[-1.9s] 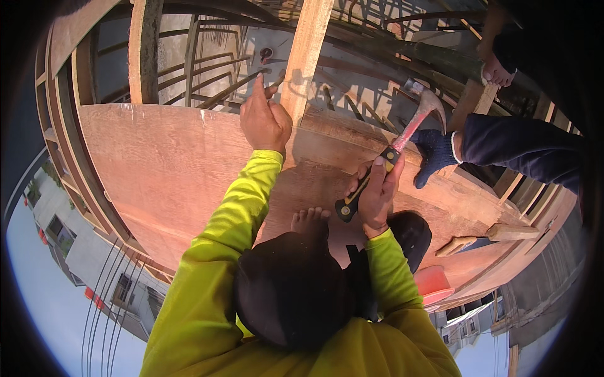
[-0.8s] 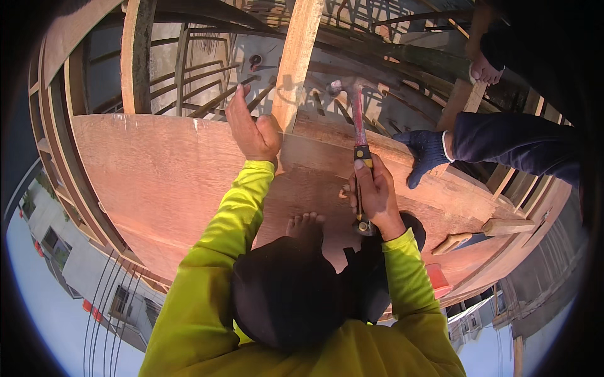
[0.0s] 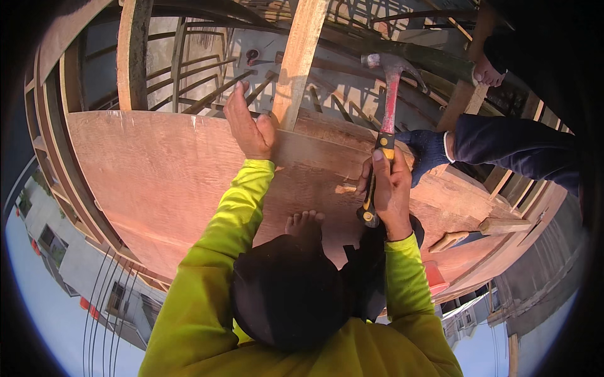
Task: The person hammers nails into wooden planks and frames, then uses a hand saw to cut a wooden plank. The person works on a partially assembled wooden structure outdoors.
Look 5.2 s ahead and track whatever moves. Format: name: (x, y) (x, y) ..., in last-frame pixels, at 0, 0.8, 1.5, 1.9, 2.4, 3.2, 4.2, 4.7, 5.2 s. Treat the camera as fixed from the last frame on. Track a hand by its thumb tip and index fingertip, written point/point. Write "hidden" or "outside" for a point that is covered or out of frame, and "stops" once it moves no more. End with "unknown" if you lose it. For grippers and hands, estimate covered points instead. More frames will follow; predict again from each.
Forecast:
claw hammer with yellow-black grip: (387, 134) (405, 140) (379, 174) (415, 238) (394, 239) stops
long narrow wooden plank: (505, 225) (505, 225) (505, 225) (505, 225) (505, 225) (507, 228) (470, 231) (469, 236) (349, 210)
left hand: (261, 108)/(238, 80) (265, 116)/(240, 86) (256, 113)/(235, 82) (253, 103)/(237, 74) (250, 88)/(226, 64) (176, 234)/(155, 235) (399, 189)/(420, 159) (418, 197)/(438, 181) (191, 152)/(185, 141)
right hand: (377, 149)/(372, 155) (376, 146)/(371, 149) (363, 201)/(368, 192) (421, 253)/(425, 239) (395, 247)/(403, 240) (482, 211)/(494, 203) (453, 225)/(471, 223) (451, 232)/(472, 236) (418, 212)/(440, 176)

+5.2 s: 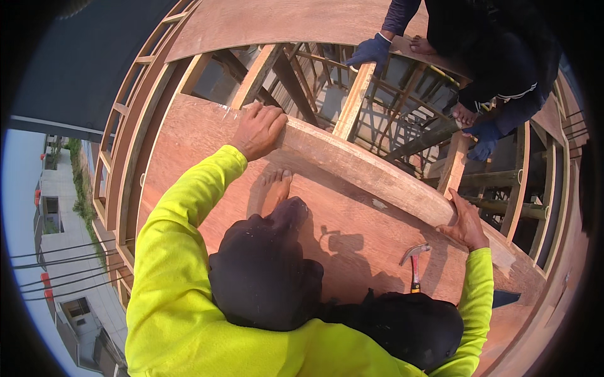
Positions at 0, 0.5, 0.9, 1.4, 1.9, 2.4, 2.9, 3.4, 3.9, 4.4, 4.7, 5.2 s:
hand saw with wooden handle: (502, 299) (502, 299) (502, 299) (502, 299) (502, 299) (502, 299) (502, 299) (502, 299) (492, 297) (489, 311) (460, 310) (397, 191)
long narrow wooden plank: (377, 176) (360, 167) (346, 137) (341, 146) (348, 159) (351, 169) (353, 167) (416, 180) (438, 174) (432, 169) (415, 163) (409, 161)
left hand: (276, 138)/(285, 115) (300, 150)/(308, 123) (292, 128)/(295, 107) (290, 134)/(295, 112) (317, 139)/(327, 129) (317, 142)/(332, 142) (316, 144)/(334, 144) (359, 162)/(376, 145) (368, 161)/(388, 137) (365, 157)/(386, 134) (380, 165)/(399, 145) (378, 164)/(396, 140)
right hand: (438, 234)/(449, 195) (420, 221)/(426, 195) (421, 183)/(423, 158) (413, 188)/(416, 167) (406, 192)/(407, 175) (400, 199)/(406, 176) (397, 199)/(403, 176) (445, 201)/(446, 187) (462, 297)/(477, 292) (460, 317)/(463, 320) (392, 362)/(396, 362) (354, 262)/(366, 260)

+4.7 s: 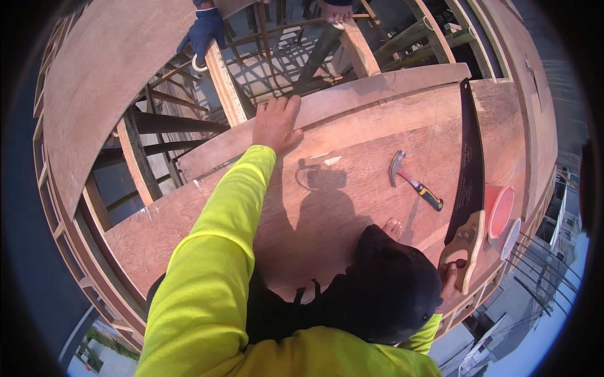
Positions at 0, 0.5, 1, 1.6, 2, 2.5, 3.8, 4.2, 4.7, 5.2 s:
hand saw with wooden handle: (470, 184) (335, 151) (326, 144) (333, 177) (337, 145) (321, 143) (324, 152) (316, 123) (315, 126) (320, 137)
long narrow wooden plank: (326, 103) (319, 105) (325, 102) (323, 101) (322, 97) (315, 102) (310, 106) (312, 102) stops
left hand: (297, 129)/(296, 98) (294, 131)/(290, 97) (289, 131)/(285, 97) (289, 128)/(282, 95) (294, 121)/(285, 93) (292, 89)/(277, 101) (294, 94)/(275, 106) (296, 110)/(279, 95) (291, 94)/(275, 104) (292, 92)/(274, 102)
right hand: (452, 264)/(455, 260) (355, 232)/(362, 222) (345, 221)/(351, 215) (354, 258)/(360, 250) (353, 226)/(357, 218) (343, 219)/(347, 209) (347, 229)/(353, 223) (341, 192)/(343, 187) (336, 194)/(339, 189) (339, 205)/(344, 200)

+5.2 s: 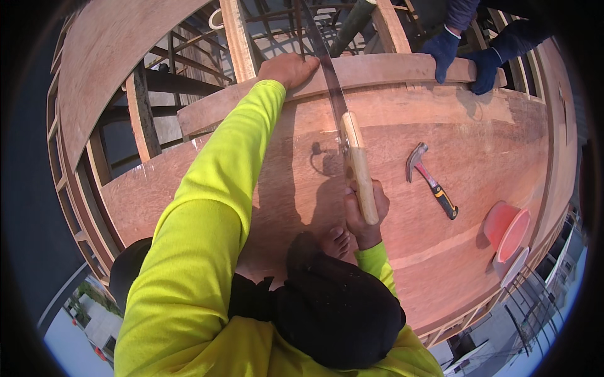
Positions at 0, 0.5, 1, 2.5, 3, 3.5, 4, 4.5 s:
hand saw with wooden handle: (340, 106) (345, 118) (343, 109) (333, 71) (331, 60) (331, 43) (334, 97) (335, 107)
long narrow wooden plank: (338, 73) (338, 73) (342, 72) (326, 55) (323, 57) stops
left hand: (316, 59)/(296, 69) (318, 59)/(297, 71) (317, 59)/(297, 70) (301, 73)/(294, 40) (300, 74)/(297, 42) (299, 82)/(299, 42) (295, 82)/(293, 53) (293, 83)/(291, 52)
right hand: (349, 190)/(355, 185) (356, 207)/(360, 201) (357, 199)/(360, 193) (337, 154)/(341, 150) (338, 147)/(342, 141) (335, 105)/(340, 97) (336, 187)/(355, 151) (341, 181)/(357, 144)

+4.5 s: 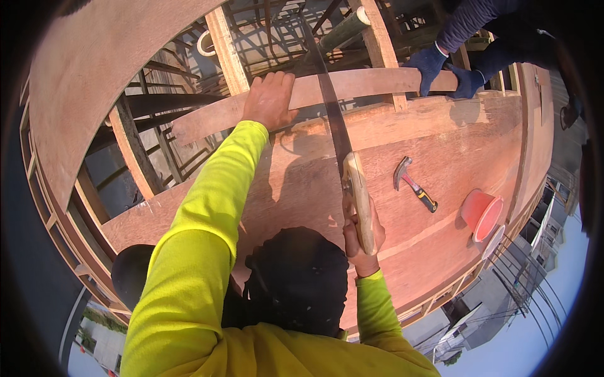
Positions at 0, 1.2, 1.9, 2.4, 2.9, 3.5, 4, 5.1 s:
hand saw with wooden handle: (342, 143) (339, 90) (347, 187) (347, 160) (347, 143) (333, 66) (329, 78) (355, 174)
right hand: (351, 208)/(362, 177) (346, 172)/(359, 142) (352, 237)/(363, 214) (355, 231)/(362, 207) (359, 202)/(364, 175) (341, 140)/(351, 108) (345, 159)/(356, 124) (360, 236)/(367, 205)

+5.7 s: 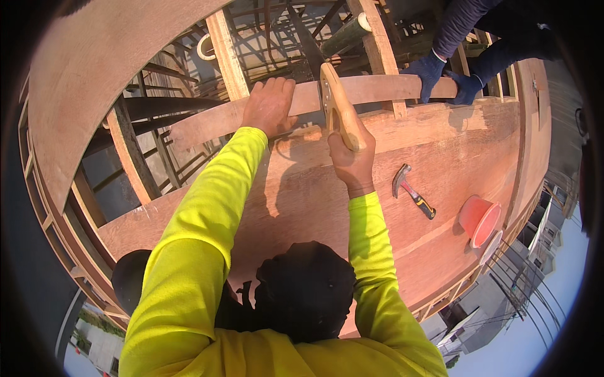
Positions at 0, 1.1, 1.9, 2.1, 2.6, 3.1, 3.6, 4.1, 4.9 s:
hand saw with wooden handle: (324, 74) (335, 168) (315, 90) (342, 183) (340, 160) (331, 116) (326, 95) (322, 127) (331, 112)
long narrow wooden plank: (315, 95) (304, 93) (308, 93) (305, 94) (310, 93) (313, 93) (316, 90) (306, 88) (315, 99)
left hand: (287, 117)/(286, 83) (279, 121)/(276, 88) (281, 116)/(279, 84) (280, 114)/(277, 81) (283, 120)/(282, 86) (289, 112)/(288, 79) (286, 111)/(284, 80) (286, 133)/(286, 97) (286, 122)/(284, 87)
right hand: (334, 156)/(340, 123) (351, 243)/(358, 211) (333, 167)/(341, 132) (358, 253)/(364, 222) (355, 222)/(361, 188) (347, 185)/(355, 154) (343, 186)/(352, 154) (347, 214)/(352, 185) (343, 187)/(348, 159)

